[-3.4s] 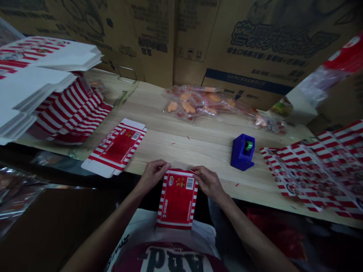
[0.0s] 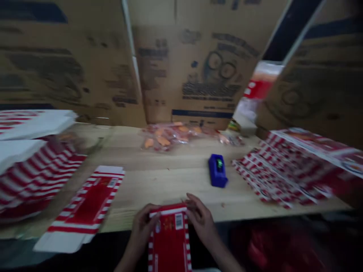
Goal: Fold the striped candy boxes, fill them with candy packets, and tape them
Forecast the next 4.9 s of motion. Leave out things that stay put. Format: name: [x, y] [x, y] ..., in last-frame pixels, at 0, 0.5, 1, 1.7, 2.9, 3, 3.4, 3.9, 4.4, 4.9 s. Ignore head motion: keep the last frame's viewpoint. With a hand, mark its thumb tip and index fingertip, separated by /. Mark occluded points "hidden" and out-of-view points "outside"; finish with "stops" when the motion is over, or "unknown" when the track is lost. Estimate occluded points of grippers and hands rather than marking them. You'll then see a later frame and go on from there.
red and white striped candy box: [170, 240] [172, 246] [171, 243] [146, 239] [147, 204] [152, 206] [155, 203] [155, 204] [136, 222] [131, 230]
clear candy packet: [164, 141] [164, 141] [164, 141] [164, 141] [164, 141] [164, 141] [164, 141] [167, 143] [169, 167] [174, 176]
left hand: [160, 214]/[161, 211] [161, 215]/[158, 208] [161, 212]/[159, 207] [161, 195]/[161, 195] [152, 197]/[153, 189] [131, 182]/[131, 179] [135, 213]/[127, 202] [165, 229]/[166, 188] [153, 232]/[142, 199] [149, 239]/[138, 204]
right hand: [192, 208]/[190, 197] [225, 174]/[225, 178] [227, 183]/[224, 184] [193, 197]/[196, 201] unknown

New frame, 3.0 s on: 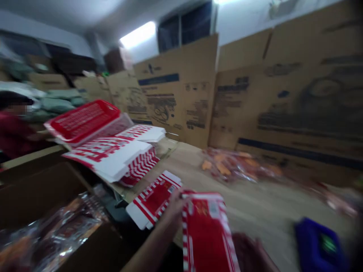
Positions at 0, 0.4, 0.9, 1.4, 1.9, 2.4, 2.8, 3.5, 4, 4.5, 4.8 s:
red and white striped candy box: [206, 233] [205, 231] [204, 233] [183, 238] [179, 242] [183, 236] [186, 235] [189, 236] [193, 239] [197, 238] [198, 240]
clear candy packet: [225, 168] [225, 168] [227, 171] [227, 200] [232, 214] [244, 236] [238, 235] [242, 239] [242, 242] [232, 237] hidden
left hand: [195, 196]/[192, 193] [186, 228]/[181, 212] outside/[219, 223] [197, 264]/[192, 218] [193, 269]/[189, 221] [200, 257]/[193, 216] [202, 257]/[198, 214] [203, 266]/[202, 218] [206, 271]/[206, 222] [215, 270]/[209, 220] outside/[211, 222]
right hand: [246, 237]/[228, 233] [238, 231]/[231, 220] [230, 178]/[228, 174] [232, 222]/[228, 223] [217, 197]/[216, 200] [228, 205]/[219, 202] [221, 226]/[213, 222] [255, 225]/[252, 223] [249, 225]/[247, 220] [234, 231]/[231, 221] [227, 235]/[226, 222]

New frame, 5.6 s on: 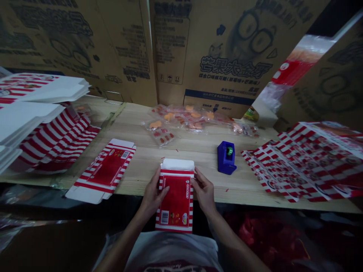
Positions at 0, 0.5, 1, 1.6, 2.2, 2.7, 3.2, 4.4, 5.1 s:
red and white striped candy box: [176, 198] [173, 218] [170, 221] [169, 221] [170, 221] [171, 221] [171, 222] [173, 220] [175, 223]
left hand: [167, 186]/[160, 167] [166, 191]/[164, 192] [159, 189]/[158, 184] [158, 187]/[158, 190] [158, 187]/[158, 193] [161, 190]/[161, 194] [164, 189]/[162, 187] [168, 188]/[165, 188] [174, 193]/[171, 194]
right hand: [192, 177]/[194, 167] [188, 192]/[185, 191] [183, 189]/[181, 190] [180, 186]/[183, 188] [181, 187]/[183, 191] [181, 192]/[183, 192] [192, 187]/[191, 184] unknown

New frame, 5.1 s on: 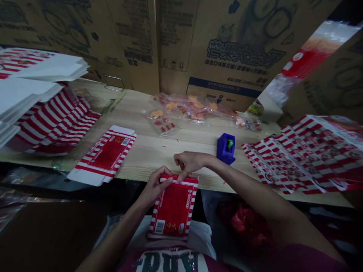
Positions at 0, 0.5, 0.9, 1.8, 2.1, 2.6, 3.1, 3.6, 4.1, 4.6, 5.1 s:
red and white striped candy box: [174, 206] [175, 201] [180, 171] outside outside [330, 113] stops
red and white striped candy box: [105, 154] [105, 154] [105, 154] [105, 154] [105, 154] [105, 154] [135, 145] [176, 161] [181, 157] [172, 191] [172, 195]
left hand: [174, 178]/[171, 180] [170, 185]/[173, 178] [175, 182]/[183, 169] unknown
right hand: [180, 184]/[181, 172] [188, 170]/[190, 173] [198, 153]/[197, 162] outside unknown

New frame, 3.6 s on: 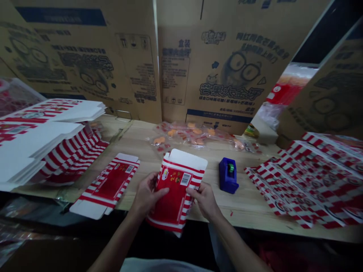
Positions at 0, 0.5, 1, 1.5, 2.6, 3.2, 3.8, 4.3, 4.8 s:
red and white striped candy box: [177, 190] [182, 186] [174, 227] [174, 232] [173, 237] [175, 236] [172, 237] [168, 226] [147, 224]
left hand: [169, 191]/[162, 174] [165, 200]/[167, 201] [162, 198]/[162, 184] [163, 198]/[165, 197] [166, 203]/[168, 205] [166, 200]/[166, 206] [166, 204]/[168, 201] [162, 192]/[162, 188] [165, 185]/[164, 188]
right hand: [184, 191]/[183, 185] [191, 178]/[191, 172] [188, 211]/[189, 196] [189, 203]/[187, 198] [189, 205]/[189, 209] [188, 201]/[189, 206] [235, 184]/[235, 182] unknown

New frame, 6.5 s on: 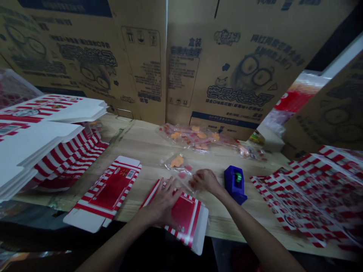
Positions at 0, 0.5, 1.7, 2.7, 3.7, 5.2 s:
red and white striped candy box: [177, 212] [173, 221] [161, 199] [179, 212] [180, 266] [176, 266]
clear candy packet: [181, 170] [184, 172] hidden [187, 180] hidden hidden
left hand: [178, 230]/[182, 191] [172, 256]/[178, 201] [168, 222]/[163, 185] [177, 217]/[162, 187] [171, 221]/[165, 227] [165, 221]/[163, 224]
right hand: [193, 175]/[193, 178] [187, 155]/[184, 155] unknown

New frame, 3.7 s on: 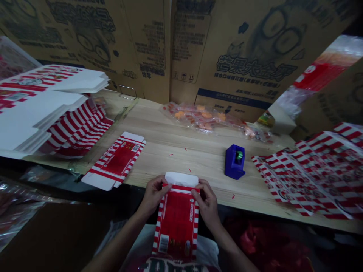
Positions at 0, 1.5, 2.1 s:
left hand: [171, 185]/[166, 190] [165, 184]/[165, 187] [172, 184]/[171, 181]
right hand: [193, 190]/[194, 193] [186, 185]/[185, 187] [212, 179]/[214, 169]

